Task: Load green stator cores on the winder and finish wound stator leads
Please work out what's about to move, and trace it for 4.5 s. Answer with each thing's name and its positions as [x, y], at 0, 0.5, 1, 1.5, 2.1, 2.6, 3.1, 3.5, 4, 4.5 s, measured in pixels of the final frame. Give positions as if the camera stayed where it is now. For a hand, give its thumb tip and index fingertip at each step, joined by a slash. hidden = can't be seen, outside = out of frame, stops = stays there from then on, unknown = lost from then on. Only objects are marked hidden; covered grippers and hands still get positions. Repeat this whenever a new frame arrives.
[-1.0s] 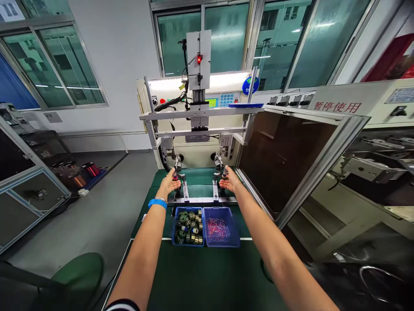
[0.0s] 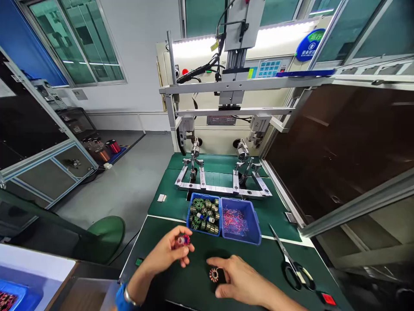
red wound stator: [183, 240] [202, 268] stops
green stator core: hidden hidden [221, 216] [226, 215] [250, 157] [250, 163] stops
green stator core: hidden hidden hidden [201, 201] [197, 196] [196, 197] [198, 201] [195, 203] [198, 199] [194, 157]
left hand: [189, 249]/[190, 235] [199, 277]/[198, 255] [194, 201]/[199, 197] [196, 194]/[197, 193] [200, 202]/[196, 193] [200, 203]/[198, 193] [202, 204]/[202, 192] [201, 206]/[196, 190] [199, 205]/[197, 194] [193, 158]/[192, 154]
right hand: [221, 302]/[211, 272] [191, 208]/[201, 203] [224, 220]/[215, 211] [227, 219]/[222, 211] [244, 162]/[247, 159] [246, 166]/[248, 165] unknown

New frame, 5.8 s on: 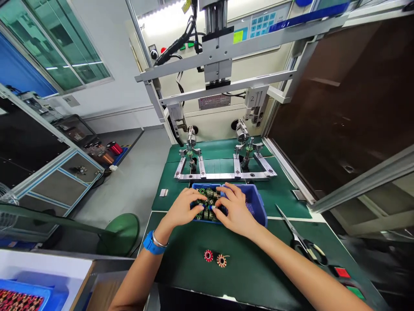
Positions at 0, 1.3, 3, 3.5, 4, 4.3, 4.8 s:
copper wound stator: [221, 260] [221, 260] [221, 260] [221, 260] [221, 260] [225, 262] [215, 204]
blue and silver locking cap: hidden [237, 184] [250, 143] [248, 138] stops
left hand: [202, 205]/[208, 200] [184, 146]/[185, 142] [188, 157]/[187, 152] [148, 251]/[146, 246] [153, 239]/[143, 231] [189, 204]/[186, 195] [212, 205]/[216, 194]
right hand: [217, 207]/[218, 209] [241, 184]/[235, 183] [251, 151]/[253, 146] unknown

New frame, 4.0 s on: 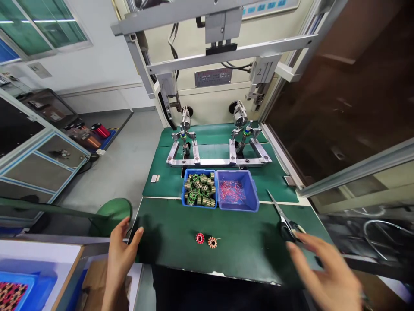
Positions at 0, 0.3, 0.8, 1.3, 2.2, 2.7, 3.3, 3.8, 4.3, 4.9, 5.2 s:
copper wound stator: [212, 243] [216, 242] [208, 190] [207, 200] [211, 195] [205, 193] [208, 194] [191, 179] [211, 199] [211, 199] [213, 201]
blue and silver locking cap: hidden hidden [215, 191] [216, 199] [216, 192] [212, 191] [217, 192] [204, 192] hidden hidden hidden
left hand: [144, 225]/[133, 217] [181, 191]/[178, 181] [206, 191]/[210, 180] [208, 196]/[210, 194] [208, 188]/[213, 188] [205, 191]/[210, 189] [205, 189]/[208, 187] [187, 179]/[191, 174] [210, 196]/[207, 189] [214, 202]/[211, 191] [213, 202]/[212, 195]

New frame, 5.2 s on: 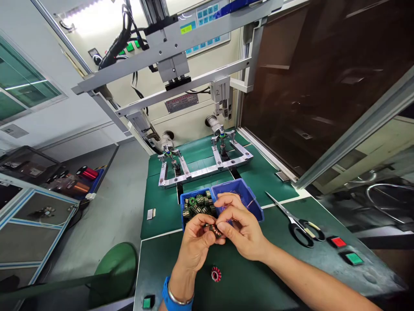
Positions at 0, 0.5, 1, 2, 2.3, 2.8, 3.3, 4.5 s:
copper wound stator: [215, 230] [217, 234] [220, 238] [222, 232] [222, 237] [220, 237] [235, 240] hidden
black-handled scissors: [295, 222] [295, 222] [295, 222] [295, 222] [295, 222] [299, 224] [297, 241] [281, 225]
left hand: [214, 234]/[212, 223] [211, 228]/[217, 226] [218, 236]/[226, 229] [227, 231]/[231, 241] [219, 227]/[222, 232] [215, 224]/[217, 226] [233, 224]/[230, 231] [224, 230]/[226, 238]
right hand: [221, 222]/[220, 227] [222, 232]/[215, 231] [221, 228]/[220, 233] [225, 218]/[224, 229] [252, 216]/[247, 210] [309, 234]/[301, 223] [300, 252]/[277, 231] [284, 231]/[272, 222]

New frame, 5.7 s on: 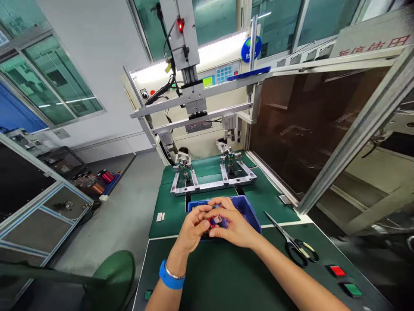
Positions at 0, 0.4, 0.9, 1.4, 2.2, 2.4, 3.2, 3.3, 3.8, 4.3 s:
red wound stator: [212, 222] [212, 229] [192, 212] [189, 210] [215, 225] [215, 228] [217, 232] stops
blue and silver locking cap: [217, 220] [216, 228] [228, 207] [202, 224] hidden hidden hidden hidden hidden hidden
left hand: [210, 223]/[211, 211] [208, 224]/[211, 225] [191, 212]/[194, 211] [186, 211]/[189, 209] [211, 229]/[213, 224] [211, 228]/[214, 223] [212, 232]/[222, 232] [216, 234]/[224, 236] [220, 231]/[224, 237] [216, 232]/[225, 234]
right hand: [210, 232]/[206, 217] [221, 220]/[216, 222] [227, 211]/[225, 208] [209, 224]/[206, 221] [221, 224]/[213, 218] [219, 225]/[212, 225] [216, 225]/[215, 234] [218, 224]/[216, 232] [216, 225]/[216, 230] [218, 223]/[220, 231]

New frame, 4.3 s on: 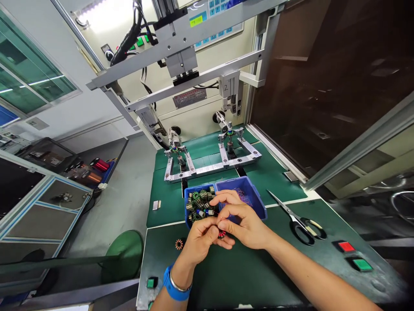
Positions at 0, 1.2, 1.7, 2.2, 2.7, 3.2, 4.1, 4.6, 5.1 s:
red wound stator: [221, 232] [211, 221] [227, 218] [235, 222] [235, 221] [217, 223] [221, 223] [221, 216] [219, 214]
black-handled scissors: [297, 220] [301, 223] [294, 240] [276, 230] [276, 228] [296, 217] [294, 214] stops
left hand: [217, 228]/[227, 226] [208, 214]/[212, 217] [229, 211]/[229, 216] [244, 212]/[241, 219] [245, 211]/[241, 219] [216, 219]/[222, 211] [228, 230]/[223, 216] [220, 222]/[217, 211] [223, 225]/[215, 213]
right hand: [219, 221]/[221, 226] [308, 231]/[304, 222] [294, 247]/[273, 226] [270, 228]/[256, 221] [274, 230]/[260, 222] [283, 219]/[275, 216] [226, 217]/[224, 222] [232, 218]/[230, 219] [231, 218]/[221, 218]

